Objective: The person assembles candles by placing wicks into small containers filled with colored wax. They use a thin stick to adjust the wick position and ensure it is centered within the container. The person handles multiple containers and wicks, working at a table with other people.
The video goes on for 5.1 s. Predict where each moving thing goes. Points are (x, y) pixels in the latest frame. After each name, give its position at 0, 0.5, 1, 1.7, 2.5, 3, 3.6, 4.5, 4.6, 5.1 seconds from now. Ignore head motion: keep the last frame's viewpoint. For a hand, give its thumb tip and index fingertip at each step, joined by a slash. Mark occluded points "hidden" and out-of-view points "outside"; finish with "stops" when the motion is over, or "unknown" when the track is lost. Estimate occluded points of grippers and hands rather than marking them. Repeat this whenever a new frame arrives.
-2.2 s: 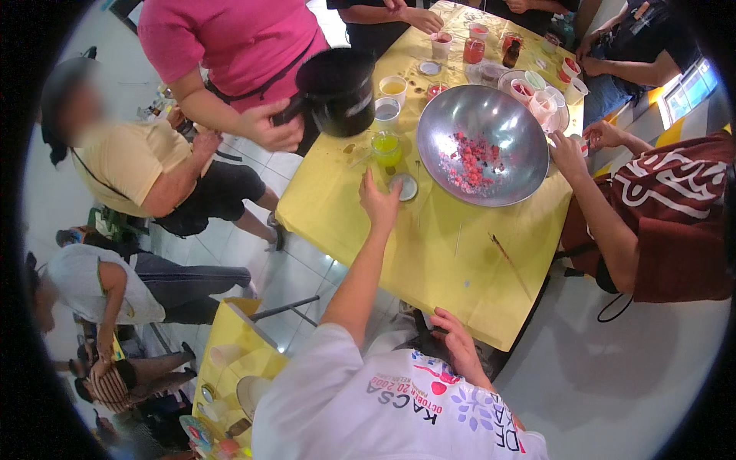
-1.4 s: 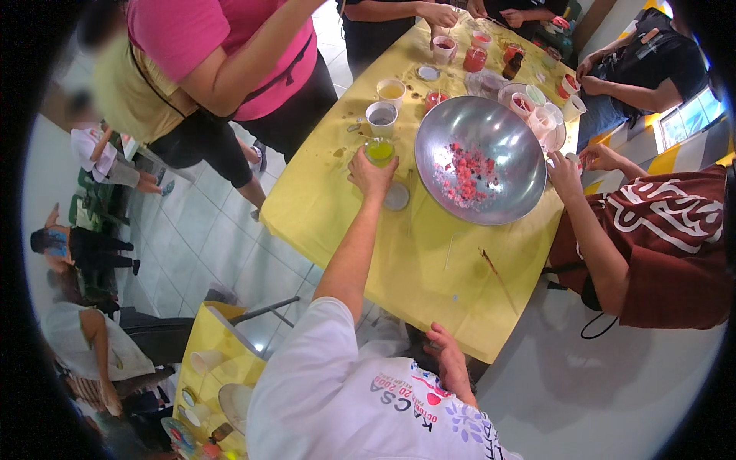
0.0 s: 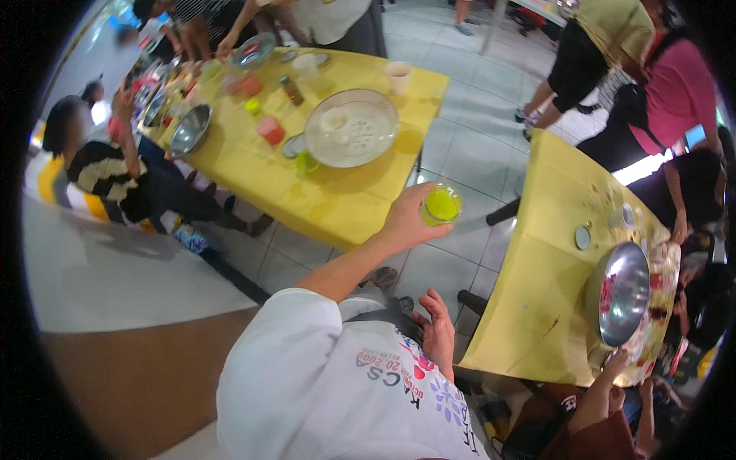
glass jar of yellow-green wax: (440, 206) (297, 186) (266, 173) (274, 172) stops
left hand: (445, 228)/(434, 188) (314, 201)/(292, 176) (282, 188)/(268, 167) (292, 187)/(277, 165) (276, 175)/(273, 165) (279, 146)/(284, 157) (288, 146)/(293, 152) (278, 154)/(281, 162) stops
right hand: (440, 323)/(424, 304) (382, 289)/(368, 277) (308, 235)/(310, 227) (300, 209)/(305, 202) (302, 180)/(308, 178) (301, 174)/(311, 172) (300, 174)/(309, 173) (278, 185)/(286, 176) (279, 184)/(286, 176) (283, 175)/(288, 176)

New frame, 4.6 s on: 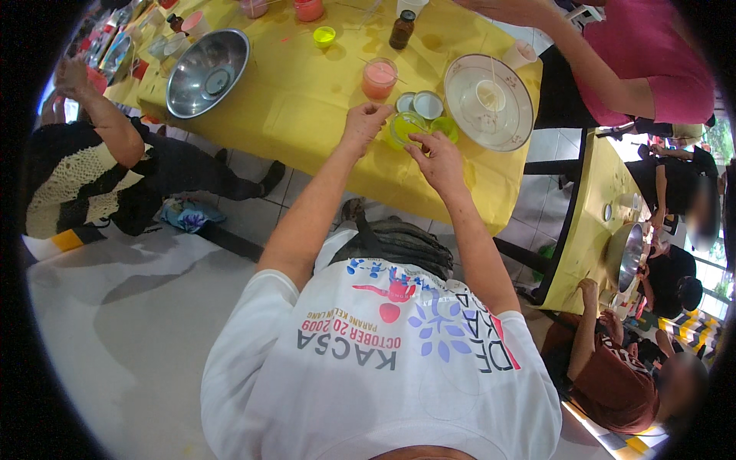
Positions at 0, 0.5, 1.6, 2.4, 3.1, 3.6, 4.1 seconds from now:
right hand: (408, 149)/(412, 139) (412, 139)/(416, 138) (411, 140)/(416, 140) (418, 139)/(425, 140) (411, 133)/(417, 136) (417, 128)/(422, 132) (419, 131)/(424, 133)

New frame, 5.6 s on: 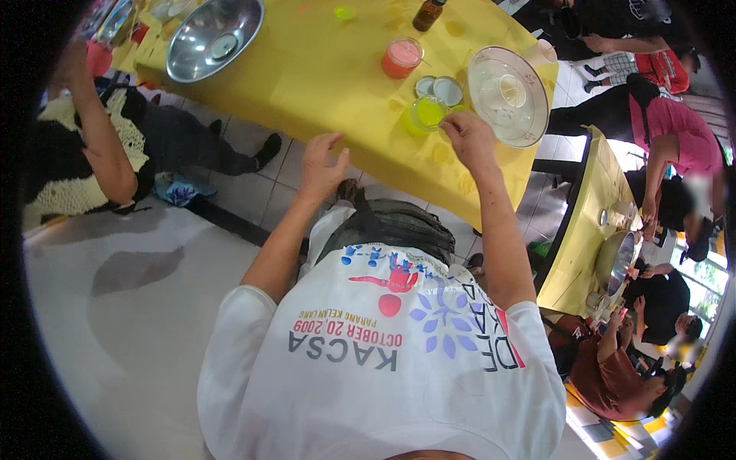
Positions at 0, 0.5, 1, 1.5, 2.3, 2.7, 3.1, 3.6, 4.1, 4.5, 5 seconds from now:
left hand: (346, 153)/(339, 135) (307, 205)/(302, 203) (305, 211)/(306, 212) (309, 207)/(308, 208) (306, 203)/(307, 206) (307, 203)/(306, 206) (334, 165)/(325, 165) (411, 100)/(418, 88) (409, 107)/(409, 102) (408, 119)/(407, 113) (408, 122)/(408, 116)
right hand: (443, 124)/(447, 122) (448, 119)/(451, 116) (447, 106)/(452, 104) (442, 111)/(447, 109) (447, 120)/(452, 120) (447, 115)/(453, 115) (443, 127)/(449, 129) (441, 127)/(447, 129) (441, 124)/(448, 129) (441, 128)/(448, 132) (438, 129)/(445, 134)

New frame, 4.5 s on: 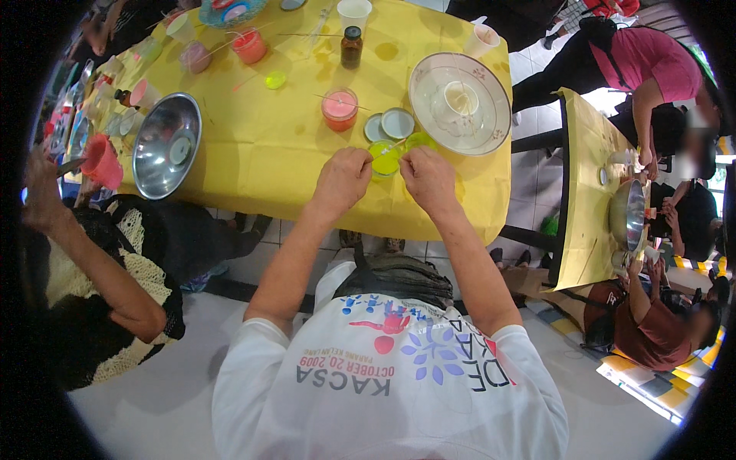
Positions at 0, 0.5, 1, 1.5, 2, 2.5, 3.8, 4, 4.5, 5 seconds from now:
thin wick-holder stick with wick: (389, 149) (389, 153) (382, 153) (378, 152) (378, 144) (379, 144) (379, 142) (380, 142) (379, 141) (370, 149)
left hand: (367, 167)/(365, 160) (369, 170)/(366, 164) (361, 168)/(361, 162) (358, 164)/(357, 158) (358, 156)/(357, 150) (358, 154)/(357, 148) (356, 156)/(357, 150) (357, 157)/(357, 150) (356, 156)/(356, 149) (353, 161)/(355, 155)
right hand: (402, 163)/(411, 165) (399, 166)/(408, 168) (394, 162)/(402, 163) (395, 157)/(397, 157) (389, 159)/(394, 160) (387, 160)/(389, 160) (386, 161)/(390, 162) (392, 157)/(395, 156) (388, 150)/(392, 148) (389, 151)/(389, 150)

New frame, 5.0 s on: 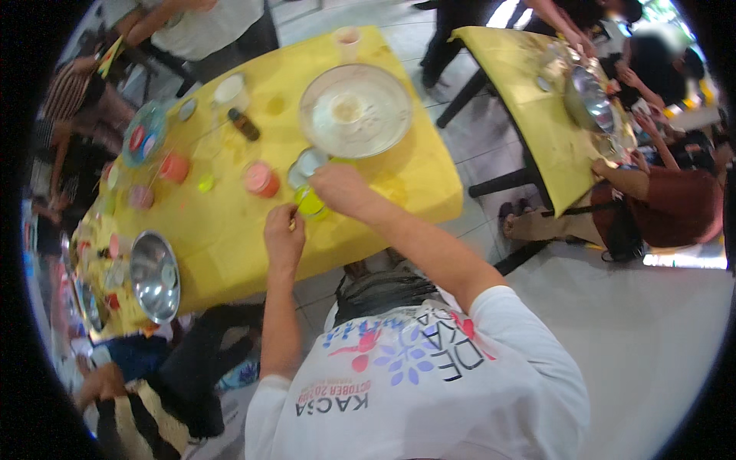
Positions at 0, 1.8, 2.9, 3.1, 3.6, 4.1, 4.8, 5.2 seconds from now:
glass jar of yellow-green wax: (311, 202) (338, 205) (324, 202) stops
thin wooden stick with wax-coated tip: hidden (346, 188) (344, 192) (344, 193) (341, 190) (431, 142) (586, 133) (616, 134)
thin wick-holder stick with wick: (304, 197) (342, 189) (321, 189) (320, 189) (320, 186) hidden hidden hidden
left hand: (297, 214)/(295, 208) (349, 217)/(314, 196) (339, 209)/(302, 199) (340, 209)/(301, 197) (329, 218)/(291, 201) (391, 235)/(387, 236) (545, 112)/(541, 100) (583, 99)/(580, 90)
right hand: (320, 188)/(321, 188) (352, 202)/(358, 201) (354, 193)/(357, 189) (355, 195)/(358, 190) (348, 196)/(350, 191) (454, 148)/(450, 149) (599, 152)/(596, 153) (623, 153)/(621, 153)

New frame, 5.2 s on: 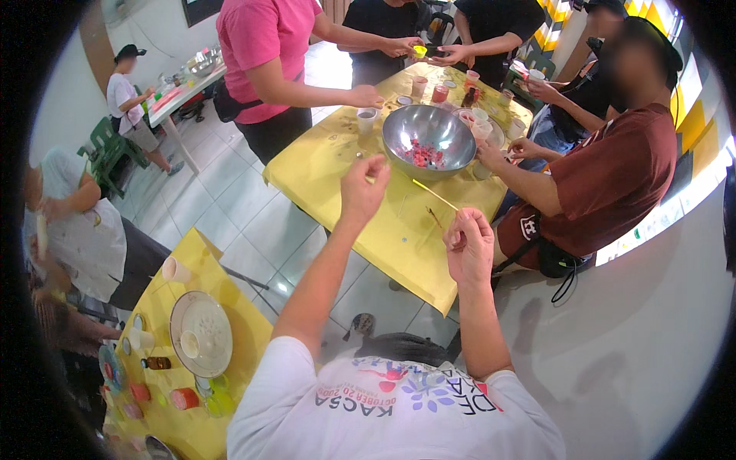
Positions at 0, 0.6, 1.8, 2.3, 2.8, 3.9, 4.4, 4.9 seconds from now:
thin wooden stick with wax-coated tip: (437, 195) (339, 262) (279, 359) (223, 388) (220, 390) (225, 392) (219, 389) (219, 389)
left hand: (387, 172)/(380, 161) (359, 277)/(360, 266) (277, 415)/(268, 413) (229, 410)/(220, 409) (223, 402)/(220, 400) unknown
right hand: (462, 212)/(459, 214) (373, 265)/(371, 268) (294, 348)/(292, 348) (227, 384)/(229, 380) (224, 391)/(223, 387) (227, 392)/(227, 389) (222, 389)/(224, 385) (221, 388)/(222, 384)

